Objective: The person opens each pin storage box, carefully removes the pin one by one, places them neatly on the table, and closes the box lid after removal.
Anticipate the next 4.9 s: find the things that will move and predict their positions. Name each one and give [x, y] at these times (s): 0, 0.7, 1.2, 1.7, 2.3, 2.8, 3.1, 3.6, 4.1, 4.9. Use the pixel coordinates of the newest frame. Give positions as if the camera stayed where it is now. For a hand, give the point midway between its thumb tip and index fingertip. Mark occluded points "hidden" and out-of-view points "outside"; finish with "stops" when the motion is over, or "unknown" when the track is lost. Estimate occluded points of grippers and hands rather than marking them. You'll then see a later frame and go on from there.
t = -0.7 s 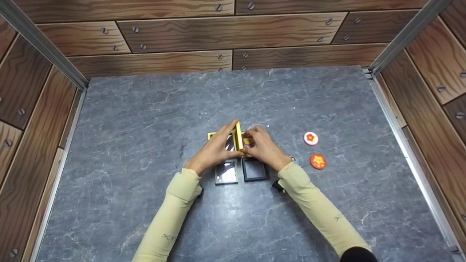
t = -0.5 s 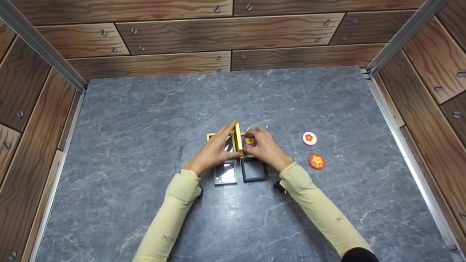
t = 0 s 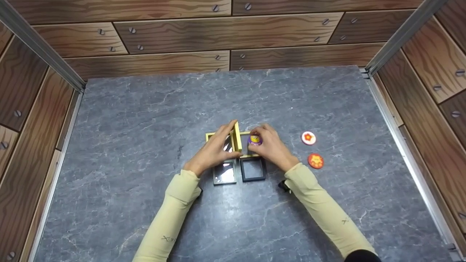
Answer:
purple round pin with yellow design: [256, 139] [270, 137] [281, 138] [283, 139] stops
right hand: [257, 144] [272, 142] [283, 141] [285, 142] [286, 143] [286, 143] [283, 141] [276, 136] [260, 135] [255, 137]

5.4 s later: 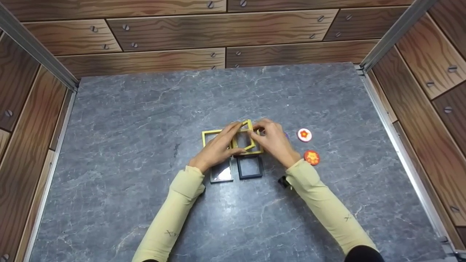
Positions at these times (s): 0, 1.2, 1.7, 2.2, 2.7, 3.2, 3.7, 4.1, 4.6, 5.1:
right hand: [256, 134] [265, 142] [268, 144] [268, 144] [267, 145] stops

